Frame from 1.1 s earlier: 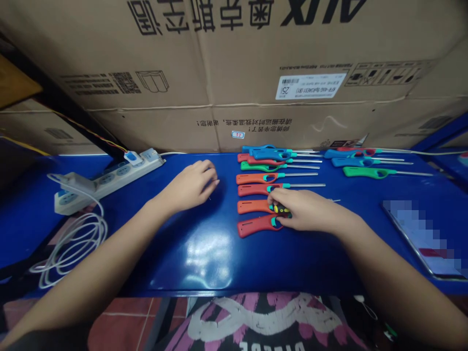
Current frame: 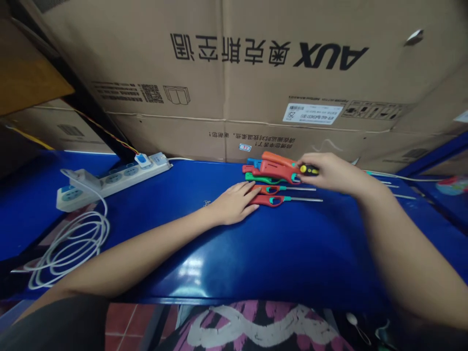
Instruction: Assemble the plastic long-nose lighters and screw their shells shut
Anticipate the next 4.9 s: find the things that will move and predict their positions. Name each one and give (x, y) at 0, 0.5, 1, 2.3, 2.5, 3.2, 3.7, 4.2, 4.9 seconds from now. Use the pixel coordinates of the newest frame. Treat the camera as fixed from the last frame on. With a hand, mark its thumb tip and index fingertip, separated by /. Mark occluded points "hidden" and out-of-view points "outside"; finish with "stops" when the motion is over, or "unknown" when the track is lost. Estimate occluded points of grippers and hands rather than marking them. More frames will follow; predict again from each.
black and yellow screwdriver: (309, 170) (287, 166) (288, 176) (290, 195) (295, 190) (299, 184) (264, 176) (254, 189) (246, 189)
red long-nose lighter: (282, 172) (271, 168) (268, 178) (270, 185) (274, 180) (274, 185) hidden hidden hidden
orange long-nose lighter: (282, 161) (269, 159) (267, 169) (267, 169) (267, 169) (267, 169) (267, 169) (267, 169) hidden
red long-nose lighter: (268, 200) (270, 216) (269, 228) stops
orange long-nose lighter: (267, 189) (271, 203) (269, 207) (269, 207) (269, 207) (269, 207) (261, 212) (253, 212) (246, 214)
green long-nose lighter: (265, 178) (265, 178) (268, 196) (268, 201) stops
left hand: (257, 206)/(261, 189) (257, 223)/(266, 206) (249, 201)/(252, 191) (253, 193)/(250, 181) (254, 193)/(251, 179) (252, 197)/(249, 192) (242, 219)/(245, 209) stops
right hand: (297, 178)/(294, 174) (282, 170)/(275, 165) (281, 180)/(277, 172) (280, 195)/(280, 190) (284, 188)/(284, 188) (290, 181)/(286, 178) (246, 174)/(247, 171) (237, 183)/(243, 188) (240, 187)/(242, 186)

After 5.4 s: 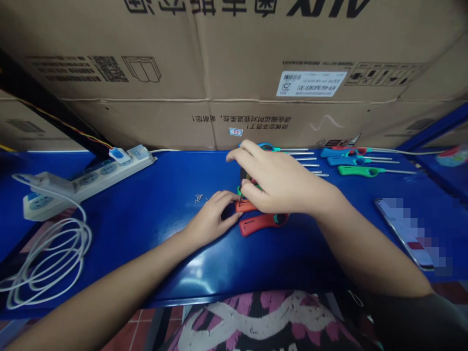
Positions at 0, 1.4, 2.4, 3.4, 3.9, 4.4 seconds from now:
right hand: (240, 176)/(234, 166) (236, 182)/(237, 177) (239, 184)/(236, 177) (240, 190)/(229, 174) (244, 184)/(231, 171) (241, 182)/(234, 170)

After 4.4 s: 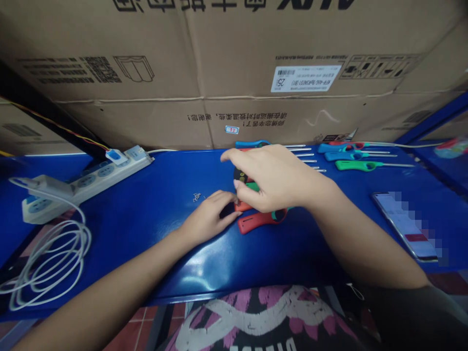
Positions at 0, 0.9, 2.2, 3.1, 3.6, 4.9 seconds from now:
black and yellow screwdriver: (241, 178) (245, 182) (270, 171) (285, 171) (253, 199) (240, 203)
red long-nose lighter: (265, 218) (265, 218) (265, 218) (265, 218) (265, 218) (254, 222)
orange long-nose lighter: (244, 207) (245, 206) (262, 202) (265, 205) stops
left hand: (241, 213)/(242, 204) (240, 212)/(239, 206) (242, 211)/(240, 207) (232, 195)/(228, 198) (204, 190)/(201, 194) (244, 228)/(243, 221)
right hand: (236, 180)/(229, 168) (236, 188)/(222, 173) (266, 181)/(266, 181) (279, 181)/(285, 181) (244, 207)/(260, 205) (234, 205)/(243, 202)

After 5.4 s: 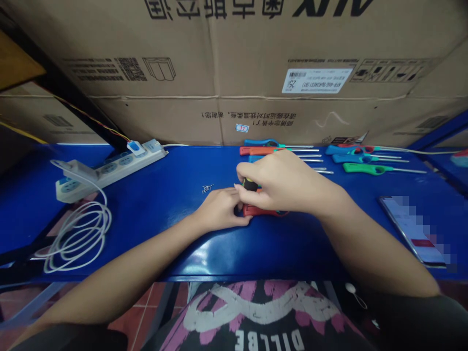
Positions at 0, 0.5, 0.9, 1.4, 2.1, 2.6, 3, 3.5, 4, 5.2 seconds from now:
black and yellow screwdriver: (249, 185) (243, 200) (247, 191) (249, 186) (248, 183) (252, 187) (250, 189) (252, 189) (251, 191) (257, 193)
red long-nose lighter: (263, 211) (255, 211) (249, 212) (250, 212) (257, 210) (255, 211) hidden hidden hidden hidden
right hand: (239, 185)/(250, 185) (239, 200)/(242, 198) (243, 194)/(243, 191) (246, 191)/(238, 181) (240, 188)/(234, 176) (245, 192)/(245, 186) (246, 195)/(244, 187) (248, 191)/(252, 190) (248, 192)/(246, 187) (249, 194)/(245, 191)

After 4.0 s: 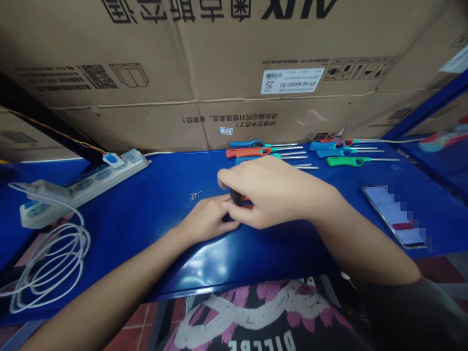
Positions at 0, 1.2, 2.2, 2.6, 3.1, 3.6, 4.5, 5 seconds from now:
black and yellow screwdriver: (235, 197) (242, 199) (261, 191) (359, 166) (335, 182) stops
left hand: (238, 219)/(238, 214) (239, 219)/(240, 213) (240, 221)/(237, 217) (238, 213)/(239, 216) (244, 212)/(238, 213) (246, 211)/(239, 209) (248, 211)/(238, 209) (233, 200)/(227, 203)
right hand: (233, 199)/(231, 193) (234, 201)/(230, 197) (261, 196)/(253, 189) (342, 163)/(344, 169) (313, 186)/(314, 180) (282, 203)/(280, 201) stops

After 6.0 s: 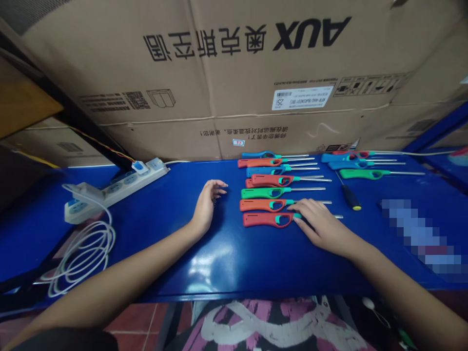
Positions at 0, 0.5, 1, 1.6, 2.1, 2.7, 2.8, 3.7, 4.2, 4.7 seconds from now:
red long-nose lighter: (273, 219) (276, 232) (264, 272) (266, 271) (268, 258) (250, 224) (255, 227) (263, 223) stops
orange long-nose lighter: (267, 205) (267, 205) (267, 205) (267, 205) (267, 205) (267, 205) (267, 205) (275, 239) (256, 217) (271, 208)
left hand: (211, 182)/(223, 186) (266, 257)/(267, 232) (258, 289)/(251, 279) (256, 284)/(253, 276) unknown
right hand: (294, 219)/(287, 212) (287, 237)/(285, 233) (270, 288)/(283, 281) (272, 289)/(282, 282) (289, 272)/(288, 273) (287, 233)/(295, 236) (289, 228)/(296, 232) (278, 249)/(287, 247) (287, 224)/(295, 225) (290, 190)/(291, 189)

